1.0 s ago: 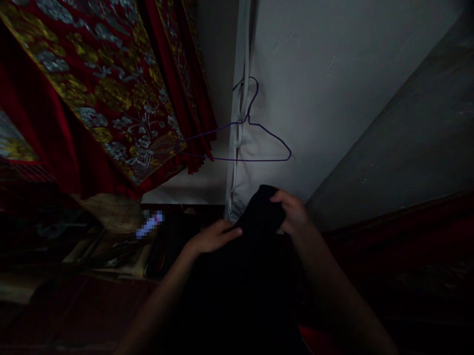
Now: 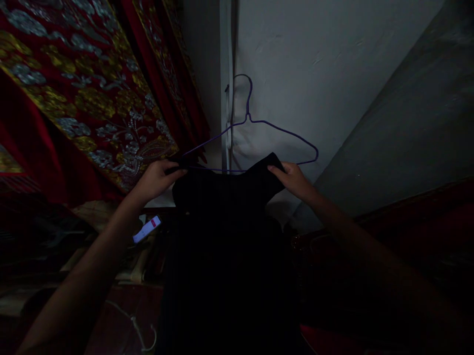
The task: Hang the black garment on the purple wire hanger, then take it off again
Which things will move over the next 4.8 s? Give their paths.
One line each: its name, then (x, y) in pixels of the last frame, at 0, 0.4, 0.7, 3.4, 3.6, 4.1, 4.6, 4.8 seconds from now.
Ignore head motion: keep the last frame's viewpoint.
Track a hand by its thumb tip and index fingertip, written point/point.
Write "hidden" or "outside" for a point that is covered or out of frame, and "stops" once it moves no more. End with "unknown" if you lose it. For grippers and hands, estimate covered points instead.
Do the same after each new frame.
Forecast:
black garment: (226, 237) (230, 238) (222, 234) hidden (207, 234) (231, 216) (237, 221) (239, 222)
purple wire hanger: (247, 138) (247, 138) (246, 141) hidden (178, 178) (230, 135) stops
left hand: (186, 172)/(178, 180) (188, 182)/(182, 188) (188, 179)/(179, 182) unknown
right hand: (267, 167)/(278, 176) (267, 172)/(266, 177) (270, 172)/(277, 180) (252, 188)/(248, 168) (261, 161)/(262, 170) (318, 143)/(309, 142) (305, 163)/(301, 156) (285, 209)/(291, 199)

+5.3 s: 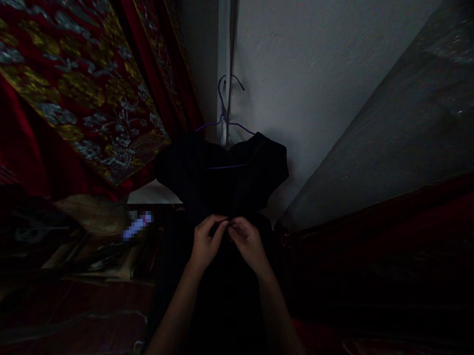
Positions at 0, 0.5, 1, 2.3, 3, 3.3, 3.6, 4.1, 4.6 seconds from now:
left hand: (226, 222)/(228, 222) (227, 223)/(227, 224) (224, 224)/(223, 227) (219, 142)/(212, 146) (216, 162)/(216, 168) (221, 167)/(218, 169) (222, 165)/(219, 171) (218, 163)/(215, 167) (218, 171)/(221, 171)
right hand: (228, 227)/(228, 225) (227, 229)/(226, 231) (228, 230)/(229, 231) (223, 148)/(224, 153) (224, 152)/(230, 162) (224, 158)/(237, 172) (224, 154)/(233, 168) (219, 152)/(224, 160) (224, 165)/(227, 172)

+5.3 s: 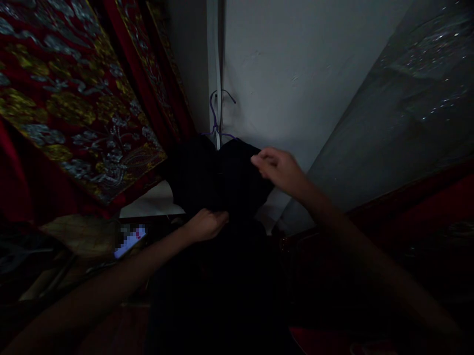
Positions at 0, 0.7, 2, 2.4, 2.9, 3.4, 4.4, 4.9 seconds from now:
black garment: (221, 207) (229, 212) (218, 259) (230, 256) (220, 236) (227, 235) (224, 223) (233, 223)
left hand: (225, 223)/(224, 225) (219, 183)/(218, 175) (215, 224)/(227, 213) (216, 225)/(226, 213) (192, 213)/(194, 203) (181, 193)/(175, 198) (165, 151)/(166, 151) (167, 149)/(169, 148)
right hand: (250, 157)/(257, 165) (280, 146)/(282, 137) (204, 183)/(208, 206) (237, 234)/(231, 229) (243, 162)/(231, 150) (254, 176)/(256, 178) (275, 161)/(273, 161) unknown

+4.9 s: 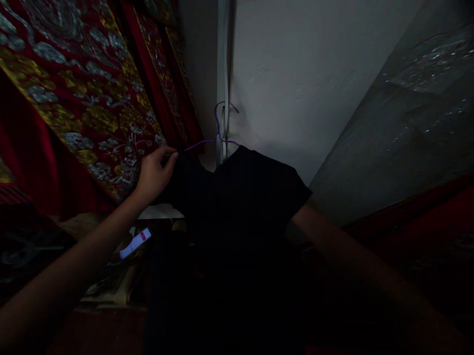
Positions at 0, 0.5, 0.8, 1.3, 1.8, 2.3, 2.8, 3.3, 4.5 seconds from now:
black garment: (237, 227) (224, 220) (198, 249) (203, 244) (221, 218) (218, 213) (210, 221) (206, 222) (231, 210)
purple wire hanger: (219, 150) (179, 151) (183, 188) (208, 197) (251, 149) (236, 139) (229, 151) stops
left hand: (177, 154)/(179, 153) (183, 148)/(177, 156) (202, 170)/(203, 171) (239, 181)/(253, 168) (167, 146)/(185, 153) (191, 203)/(193, 194) (196, 219)/(193, 209) (196, 224)/(193, 220) (244, 217)/(245, 218)

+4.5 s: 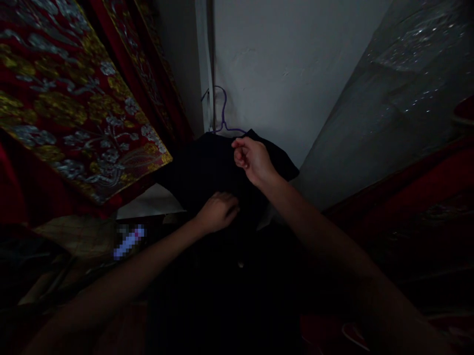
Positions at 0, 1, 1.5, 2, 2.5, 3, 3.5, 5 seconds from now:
black garment: (222, 202) (219, 215) (207, 205) (228, 214) (219, 259) (238, 240) (231, 242) (235, 220)
purple wire hanger: (224, 136) (224, 136) (224, 136) (224, 136) (224, 136) (224, 136) (224, 136) (214, 139)
left hand: (236, 207)/(237, 208) (217, 148)/(215, 151) (142, 132)/(144, 140) (180, 196)/(180, 198) (227, 198)/(227, 199) (213, 234)/(213, 237) (187, 231)/(187, 230) (179, 138)/(184, 146)
right hand: (235, 141)/(232, 148) (221, 156)/(221, 165) (226, 189)/(226, 198) (223, 208)/(226, 217) (222, 215)/(218, 211) (240, 162)/(233, 163) (244, 167)/(248, 174) unknown

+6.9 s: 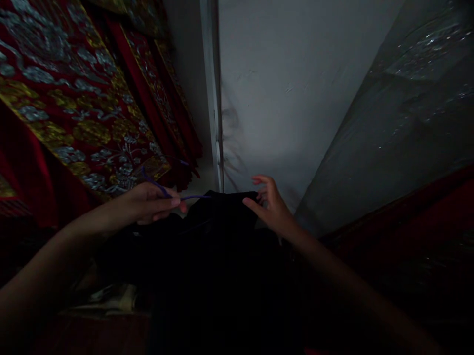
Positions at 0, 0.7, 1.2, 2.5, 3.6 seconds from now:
black garment: (204, 256) (216, 213) (226, 227) (222, 227) (226, 222)
purple wire hanger: (176, 204) (212, 135) (220, 156) stops
left hand: (183, 199)/(184, 210) (198, 206)/(208, 189) (224, 223)/(224, 218) (223, 242)/(226, 239) (226, 241)/(231, 243)
right hand: (244, 201)/(245, 192) (278, 134)/(275, 149) (292, 164)/(286, 169) (225, 237)/(227, 247) (229, 218)/(228, 226)

